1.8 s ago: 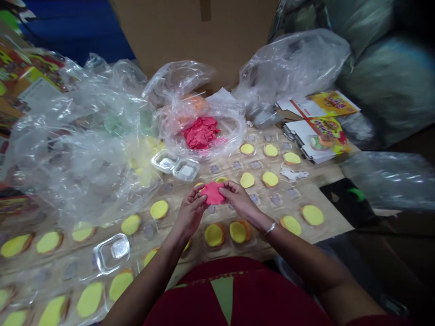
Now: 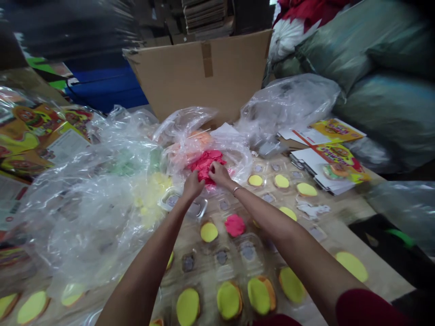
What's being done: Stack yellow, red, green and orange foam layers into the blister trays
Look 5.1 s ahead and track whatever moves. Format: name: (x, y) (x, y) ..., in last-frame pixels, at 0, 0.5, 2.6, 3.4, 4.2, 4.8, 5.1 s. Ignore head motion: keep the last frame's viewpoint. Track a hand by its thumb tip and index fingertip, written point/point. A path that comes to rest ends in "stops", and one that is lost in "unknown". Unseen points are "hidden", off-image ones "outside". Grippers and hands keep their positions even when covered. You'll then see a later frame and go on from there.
red foam slice: hidden hidden hidden outside (186, 312) (191, 309) (186, 307)

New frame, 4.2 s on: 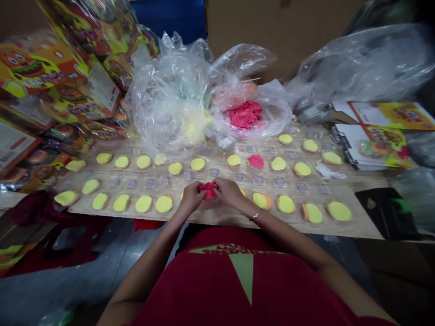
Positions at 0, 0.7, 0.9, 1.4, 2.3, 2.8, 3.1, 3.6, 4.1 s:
red foam slice: hidden hidden hidden hidden (239, 138) (241, 192) (235, 195) (235, 199) (235, 199)
left hand: (205, 192)/(207, 189) (210, 186)/(210, 185) (218, 164)/(217, 163) (233, 137)/(234, 133) (243, 126)/(238, 129) (244, 189)/(242, 177) (234, 194)/(238, 182) (233, 189)/(234, 187) (227, 143)/(228, 140)
right hand: (215, 189)/(214, 189) (242, 142)/(239, 142) (248, 116)/(246, 112) (259, 123)/(262, 125) (245, 126)/(247, 134) (251, 185)/(254, 186) (245, 194)/(242, 188) (246, 171)/(245, 172) (230, 118)/(233, 115)

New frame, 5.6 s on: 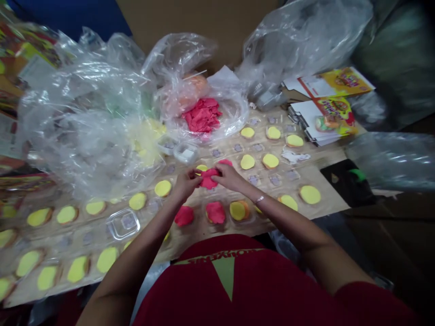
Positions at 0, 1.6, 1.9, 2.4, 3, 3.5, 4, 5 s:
red foam slice: (209, 178) (200, 170) stops
red foam slice: hidden hidden hidden hidden hidden hidden (204, 145) (243, 175)
red foam slice: hidden hidden hidden hidden hidden hidden (198, 151) (221, 171)
right hand: (212, 176)/(213, 176) (199, 117)/(199, 115) (201, 121)/(200, 114) (199, 126)/(199, 124) (200, 119)/(202, 117) (200, 117)/(199, 110) (209, 147)/(203, 143) (236, 180)/(238, 175)

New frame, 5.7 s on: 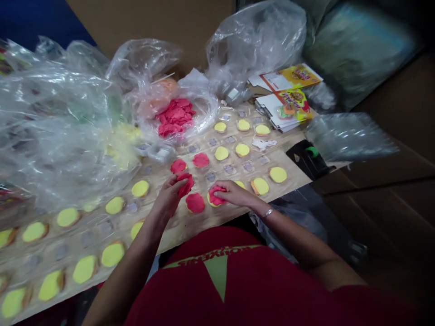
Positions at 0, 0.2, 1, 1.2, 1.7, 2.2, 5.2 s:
red foam slice: (186, 184) (187, 186) (195, 195) (195, 196) (194, 196) (205, 194) (216, 189)
left hand: (190, 179)/(188, 174) (192, 183)/(189, 178) (197, 199)/(199, 191) (197, 198)/(198, 192) (197, 196)/(196, 190) (208, 198)/(206, 189) (215, 182)/(210, 178)
right hand: (214, 194)/(212, 195) (212, 198)/(212, 199) (215, 201)/(213, 203) (219, 194)/(217, 192) (215, 194)/(214, 195) (215, 195)/(214, 192) (218, 180)/(216, 182)

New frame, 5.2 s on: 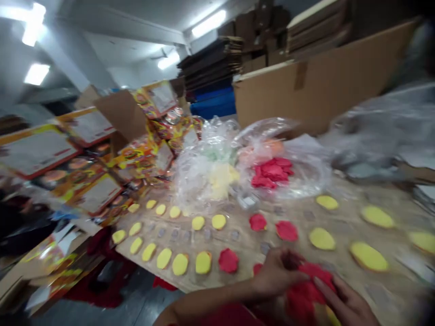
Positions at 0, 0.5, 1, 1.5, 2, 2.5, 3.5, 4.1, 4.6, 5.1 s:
red foam slice: (309, 288) (333, 248) (317, 231) (320, 236) hidden hidden (331, 238) stops
bunch of red foam slices: hidden hidden hidden hidden hidden hidden (280, 233) (291, 257) (295, 257) (300, 269)
left hand: (315, 283)/(304, 265) (316, 244)/(314, 235) (313, 232)/(316, 234) (256, 214)/(258, 212) (221, 223)/(222, 222) (243, 221)/(244, 217) (282, 235)/(281, 223) (291, 242)/(295, 241) (297, 246)/(295, 240) (310, 259)/(312, 256)
right hand: (317, 278)/(309, 275) (333, 250)/(330, 239) (330, 235)/(326, 233) (315, 226)/(311, 226) (254, 189)/(256, 179) unknown

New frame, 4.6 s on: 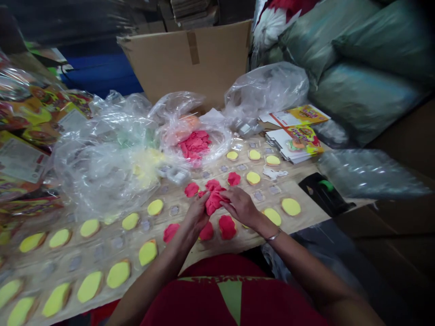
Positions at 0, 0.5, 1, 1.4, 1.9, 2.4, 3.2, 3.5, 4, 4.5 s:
bunch of red foam slices: (214, 200) (219, 205) (223, 200) (219, 195) (218, 193) (227, 204) (221, 198) (220, 194) (221, 195) (218, 192)
left hand: (214, 192)/(214, 189) (223, 196)/(224, 193) (223, 200)/(218, 189) (225, 199)/(214, 186) (225, 198)/(214, 184) (223, 198)/(221, 195) (227, 202)/(219, 192) (226, 201)/(217, 187) (228, 199)/(218, 187) (227, 200)/(215, 184)
right hand: (223, 202)/(219, 199) (228, 208)/(223, 207) (230, 194)/(230, 189) (227, 200)/(231, 197) (227, 198)/(232, 196) (226, 209)/(224, 199) (229, 201)/(227, 199) (231, 197)/(230, 196) stops

